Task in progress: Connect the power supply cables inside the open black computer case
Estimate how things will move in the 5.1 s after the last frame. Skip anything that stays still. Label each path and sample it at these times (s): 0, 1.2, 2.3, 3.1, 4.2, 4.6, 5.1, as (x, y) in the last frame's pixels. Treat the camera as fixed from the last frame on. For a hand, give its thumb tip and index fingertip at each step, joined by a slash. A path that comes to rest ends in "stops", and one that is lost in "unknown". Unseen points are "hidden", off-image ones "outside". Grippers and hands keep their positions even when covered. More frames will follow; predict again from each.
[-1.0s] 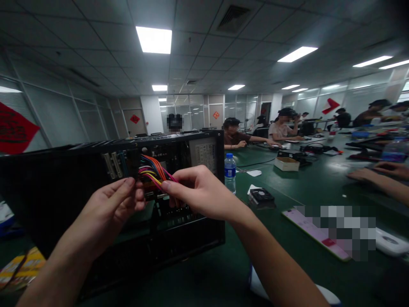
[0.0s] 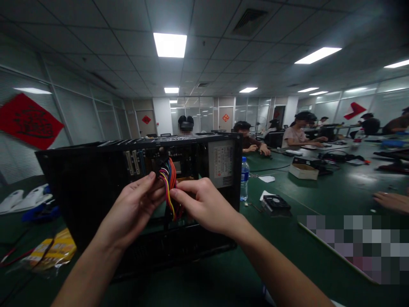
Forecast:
multicolored power cable bundle with black connector: (169, 177) (164, 186) (175, 211) (174, 211) (178, 209) stops
left hand: (158, 176)/(167, 176) (161, 175)/(173, 175) (173, 184)/(174, 189) (180, 192)/(176, 212) (174, 202)/(172, 213) (170, 202)/(167, 210) (171, 201)/(168, 209)
right hand: (171, 193)/(177, 210) (161, 202)/(172, 219) (181, 194)/(170, 189) (180, 187)/(179, 186) (190, 197)/(187, 197) stops

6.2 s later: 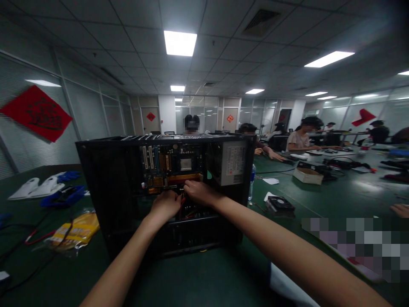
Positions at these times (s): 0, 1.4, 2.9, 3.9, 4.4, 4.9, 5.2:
multicolored power cable bundle with black connector: (183, 199) (190, 198) (190, 214) (203, 178) (195, 181) (191, 184) (188, 187)
left hand: (181, 195)/(179, 203) (187, 202)/(184, 207) (183, 220)/(189, 214) (195, 181)/(184, 174) (189, 174)/(181, 164) (190, 174)/(184, 165) (190, 173)/(185, 166)
right hand: (188, 191)/(187, 192) (192, 207)/(191, 210) (192, 215)/(190, 213) (204, 178)/(202, 183) (195, 184)/(191, 192) (188, 185)/(189, 192) (185, 188)/(184, 193)

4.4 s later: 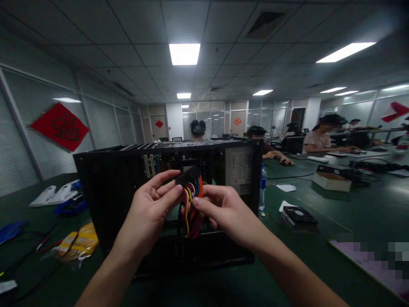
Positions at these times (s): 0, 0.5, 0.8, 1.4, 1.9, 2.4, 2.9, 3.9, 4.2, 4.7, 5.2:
multicolored power cable bundle with black connector: (192, 194) (190, 197) (186, 201) (191, 195) (191, 205) (192, 212) (193, 212) (192, 214) stops
left hand: (185, 187)/(178, 174) (188, 186)/(183, 175) (188, 185)/(184, 176) (190, 190)/(187, 176) (185, 196)/(188, 201) (185, 207)/(184, 214) stops
right hand: (191, 199)/(189, 207) (185, 198)/(187, 206) (183, 202)/(182, 207) (185, 199)/(184, 202) (197, 196)/(194, 196) (195, 207)/(190, 208) (194, 208)/(191, 211) (191, 205)/(190, 213) (193, 207)/(189, 212) (192, 206)/(184, 210) (190, 206)/(183, 211)

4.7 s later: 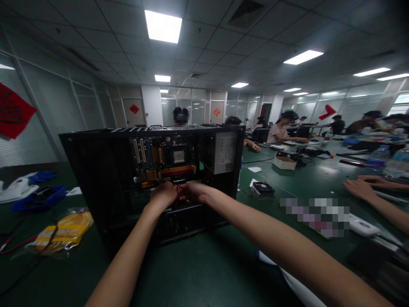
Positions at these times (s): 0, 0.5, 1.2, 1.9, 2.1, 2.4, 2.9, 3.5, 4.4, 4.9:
multicolored power cable bundle with black connector: (181, 194) (181, 195) (181, 191) (181, 189) (182, 191) (181, 195) (182, 200) (182, 192) (180, 176) (202, 194)
left hand: (177, 186)/(176, 193) (176, 186)/(176, 193) (173, 185)/(173, 192) (176, 191)/(178, 190) (177, 191)/(178, 190) (176, 192)/(180, 190) (177, 193)/(182, 193) (179, 188)/(177, 192) (186, 180)/(182, 172) (193, 199)/(191, 181)
right hand: (182, 188)/(176, 191) (181, 188)/(175, 192) (179, 185)/(176, 191) (180, 187)/(185, 199) (181, 188)/(187, 199) (181, 189)/(186, 199) (180, 189)/(185, 199) (184, 193)/(187, 195) (186, 177)/(182, 176) (203, 165)/(201, 189)

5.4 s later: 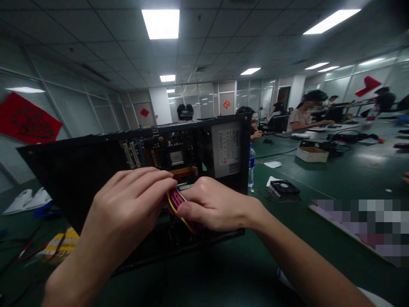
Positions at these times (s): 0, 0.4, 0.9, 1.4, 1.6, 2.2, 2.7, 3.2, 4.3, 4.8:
multicolored power cable bundle with black connector: (178, 205) (179, 176) (177, 179) (177, 175) (182, 175) (191, 177) (192, 187) (180, 190) (179, 192) (181, 196)
left hand: (167, 197)/(174, 185) (157, 181)/(151, 159) (159, 178)/(154, 163) (162, 173)/(157, 164) (161, 173)/(157, 162) (171, 176)/(169, 171) (168, 174)/(171, 168) (171, 172)/(173, 166) (177, 173)/(174, 166) (183, 183)/(187, 181)
right hand: (170, 214)/(195, 222) (173, 200)/(180, 213) (173, 190)/(176, 209) (181, 181)/(172, 160) (186, 173)/(176, 160) (179, 178)/(178, 161) (188, 160)/(185, 163) (179, 167)/(180, 159) (178, 167)/(179, 170) (181, 173)/(181, 171)

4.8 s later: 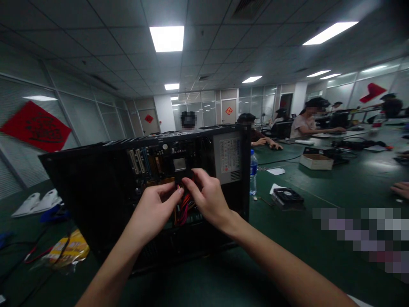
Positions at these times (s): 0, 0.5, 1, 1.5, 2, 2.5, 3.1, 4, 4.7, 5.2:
multicolored power cable bundle with black connector: (184, 202) (185, 206) (185, 209) (185, 207) (185, 207) (185, 208) (185, 206) (186, 203) (184, 202) (185, 210)
left hand: (187, 190)/(190, 187) (178, 200)/(178, 210) (180, 200)/(178, 212) (181, 198)/(182, 206) (180, 198)/(182, 206) (180, 198)/(180, 206) (180, 198)/(180, 203) (180, 198)/(180, 205) (181, 201)/(176, 200) (178, 206)/(182, 204)
right hand: (185, 180)/(185, 178) (188, 194)/(192, 197) (185, 196)/(190, 199) (185, 195)/(190, 198) (185, 194)/(190, 198) (186, 195)/(191, 199) (187, 196)/(191, 201) (187, 193)/(186, 198) (182, 193)/(188, 202) (181, 202)/(182, 210)

